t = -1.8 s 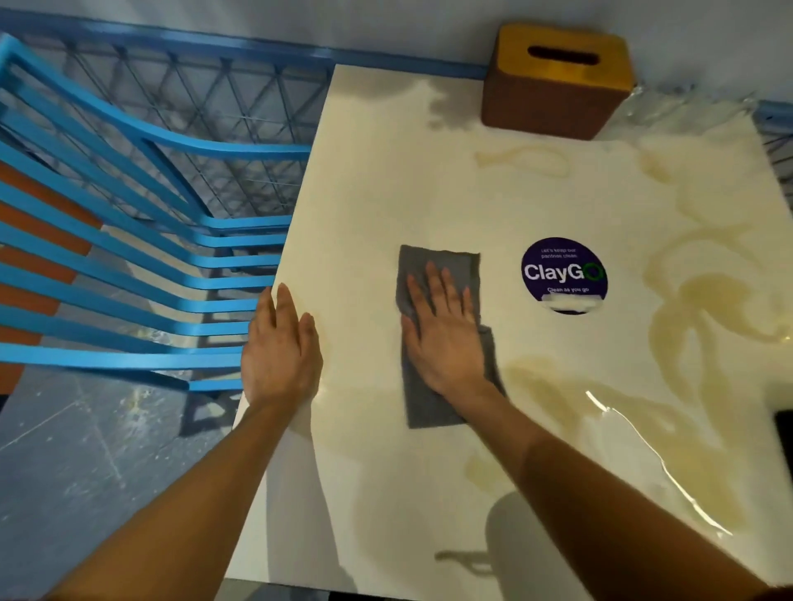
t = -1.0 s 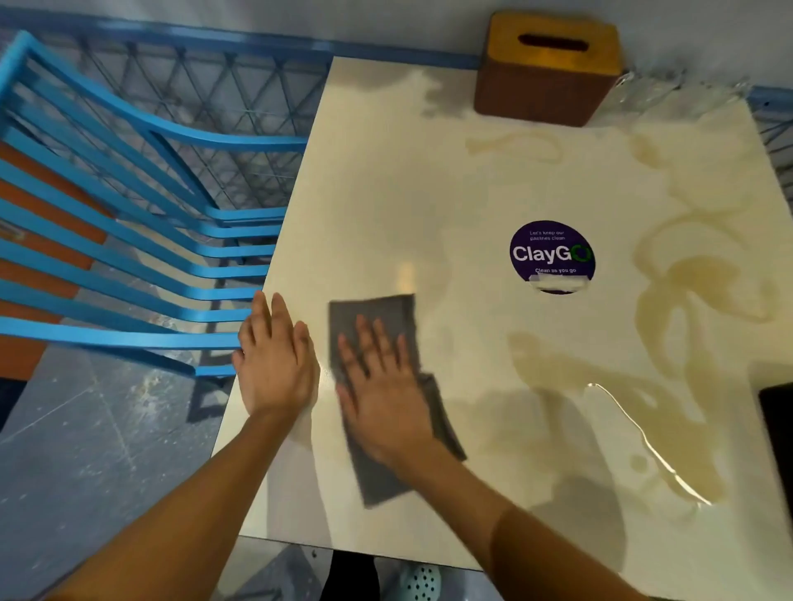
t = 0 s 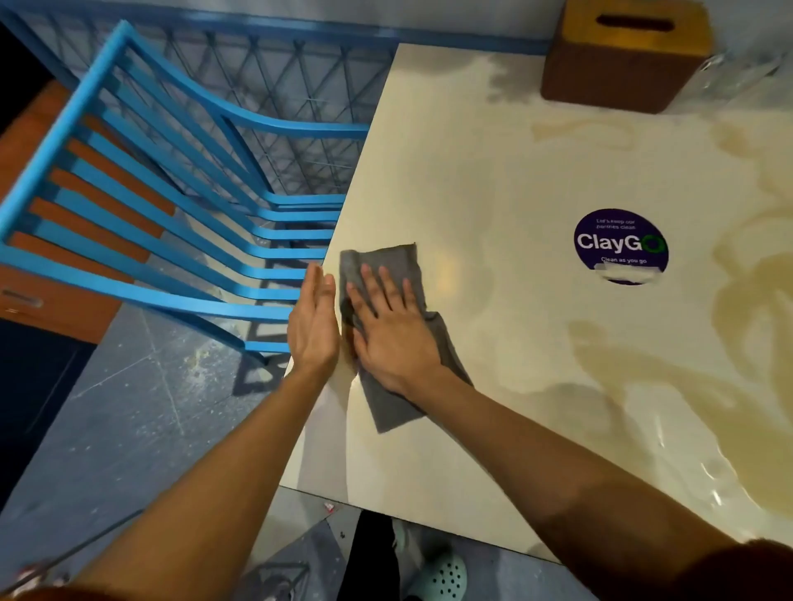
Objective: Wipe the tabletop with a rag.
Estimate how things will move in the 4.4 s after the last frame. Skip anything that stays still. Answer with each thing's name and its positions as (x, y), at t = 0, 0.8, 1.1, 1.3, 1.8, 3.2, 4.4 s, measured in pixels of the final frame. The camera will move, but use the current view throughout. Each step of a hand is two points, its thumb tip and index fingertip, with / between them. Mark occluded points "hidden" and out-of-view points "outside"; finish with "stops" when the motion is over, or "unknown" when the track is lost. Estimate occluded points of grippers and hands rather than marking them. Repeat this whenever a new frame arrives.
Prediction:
gray rag: (394, 335) (510, 460) (586, 479) (527, 447) (539, 410) (587, 434) (791, 557)
left hand: (327, 275)/(314, 265) (431, 367)/(429, 326) (441, 373)/(435, 332) (440, 376)/(432, 335) (445, 375)/(439, 333) (442, 377)/(439, 333) (441, 382)/(440, 337)
right hand: (350, 324)/(354, 278) (462, 443)/(461, 391) (534, 463)/(534, 409) (479, 434)/(483, 382) (499, 381)/(511, 336) (542, 429)/(530, 378) (744, 545)/(743, 486)

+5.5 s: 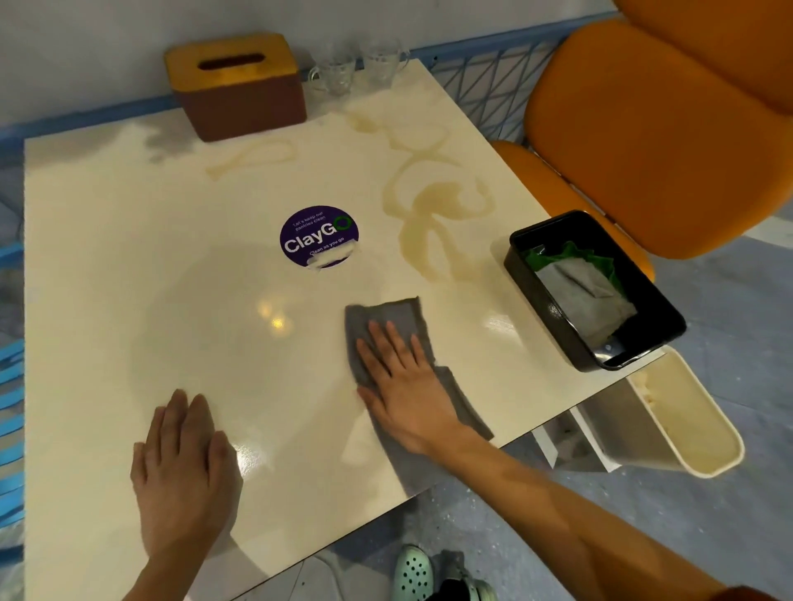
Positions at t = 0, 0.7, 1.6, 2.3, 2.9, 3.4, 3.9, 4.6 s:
gray rag: (406, 389) (371, 382) (367, 412) (340, 431) (379, 394) (476, 320) (452, 309) (426, 319)
left hand: (212, 441)/(201, 401) (213, 437)/(199, 397) (209, 436)/(197, 396) (201, 441)/(191, 403) (272, 371)/(260, 334) (338, 317)/(347, 290) (335, 294)/(349, 272) (346, 283)/(350, 263)
right hand: (363, 384)/(365, 340) (328, 380)/(322, 339) (330, 417)/(307, 381) (302, 436)/(283, 395) (338, 390)/(329, 347) (445, 301)/(455, 270) (420, 296)/(422, 262) (388, 323)/(386, 290)

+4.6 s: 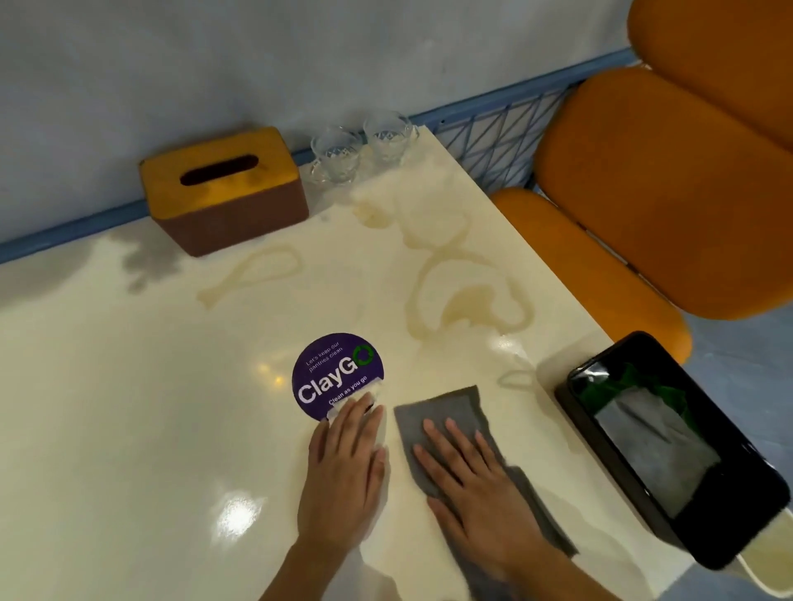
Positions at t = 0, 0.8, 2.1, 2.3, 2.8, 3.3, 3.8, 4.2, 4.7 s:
gray rag: (476, 487) (458, 462) (492, 456) (507, 394) (466, 444) (505, 364) (504, 432) (511, 382) (498, 431)
left hand: (377, 448)/(377, 410) (379, 442)/(376, 415) (387, 391)/(384, 364) stops
right hand: (430, 495)/(422, 444) (414, 447)/(414, 400) (450, 424)/(466, 383) (475, 361)/(490, 327) (426, 411)/(441, 370) (475, 334)/(493, 306) (468, 401)/(484, 361) (479, 351)/(496, 319) (456, 400)/(474, 361)

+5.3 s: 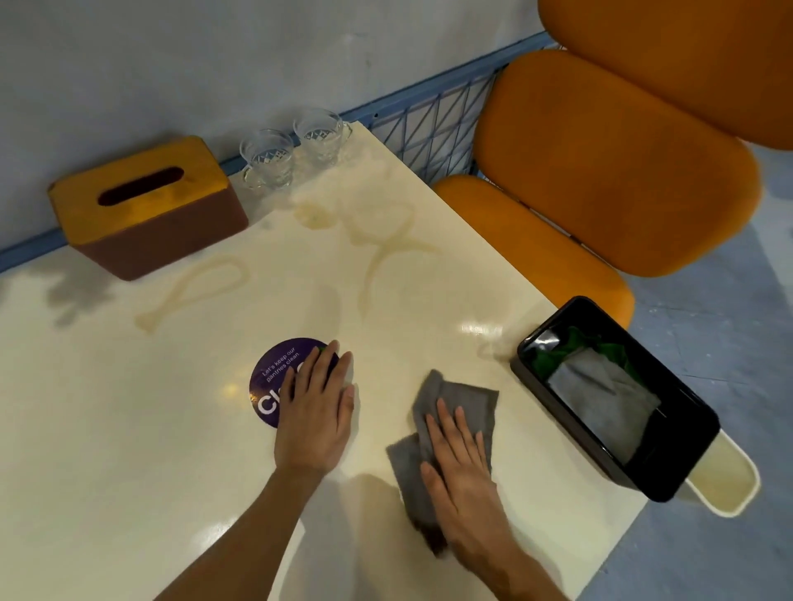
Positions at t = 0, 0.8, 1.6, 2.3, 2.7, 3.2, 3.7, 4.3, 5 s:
gray rag: (444, 452) (483, 539) outside outside outside outside outside outside outside
left hand: (346, 385)/(343, 359) outside/(471, 553) outside outside outside outside outside outside outside
right hand: (424, 455)/(431, 405) (488, 505)/(484, 510) outside (401, 568)/(403, 571) (460, 597)/(446, 561) outside outside/(490, 588) (516, 600)/(489, 567) outside

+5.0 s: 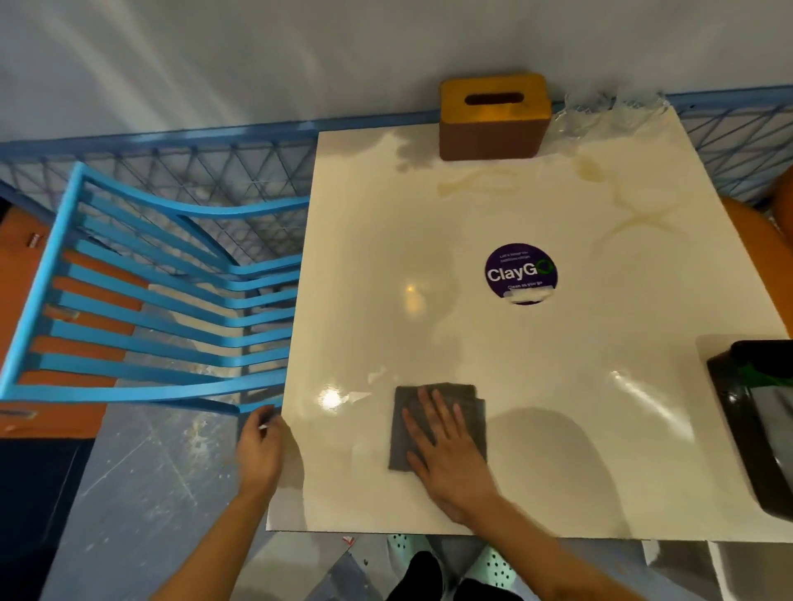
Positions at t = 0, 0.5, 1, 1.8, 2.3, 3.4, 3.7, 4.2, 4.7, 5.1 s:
gray rag: (437, 427) (374, 395) (358, 367) (353, 325) (348, 261) (350, 232) (348, 192) (350, 148) (342, 149) (348, 147)
left hand: (274, 419)/(272, 407) (278, 404)/(288, 411) (275, 386)/(288, 391) (283, 324)/(291, 330) (286, 267)/(303, 280) (303, 200)/(301, 193) (308, 172)/(309, 163) (309, 142)/(313, 140) stops
right hand: (411, 453)/(409, 409) (352, 416)/(345, 378) (329, 388)/(323, 353) (325, 347)/(313, 318) (323, 278)/(313, 254) (324, 245)/(323, 223) (322, 206)/(319, 181) (325, 153)/(325, 131) (318, 162)/(311, 140) (325, 157)/(321, 136)

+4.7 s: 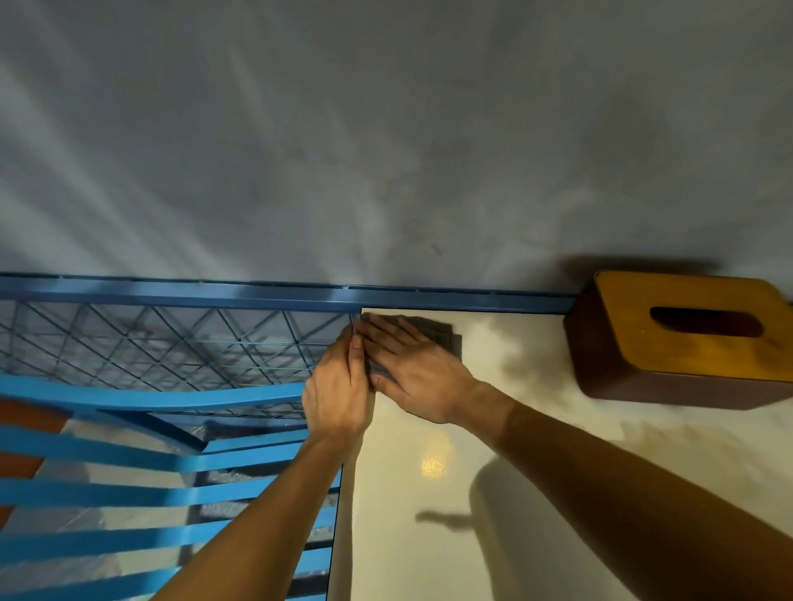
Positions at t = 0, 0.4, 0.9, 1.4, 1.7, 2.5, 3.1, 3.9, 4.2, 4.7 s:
gray rag: (411, 351) (422, 347) (492, 389) (547, 520) (578, 502) (626, 513) (685, 520) (726, 490) (667, 495) (694, 516)
left hand: (354, 336)/(359, 332) (363, 334)/(361, 326) (409, 403)/(398, 354) (434, 461)/(421, 411) (438, 459)/(422, 412) (440, 462)/(423, 419) stops
right hand: (369, 372)/(358, 327) (381, 362)/(374, 320) (455, 381)/(467, 339) (498, 539)/(493, 471) (532, 496)/(542, 438) (581, 498)/(587, 442) (636, 520)/(628, 455) (679, 468)/(688, 421) (626, 465)/(647, 422) (653, 476)/(670, 435)

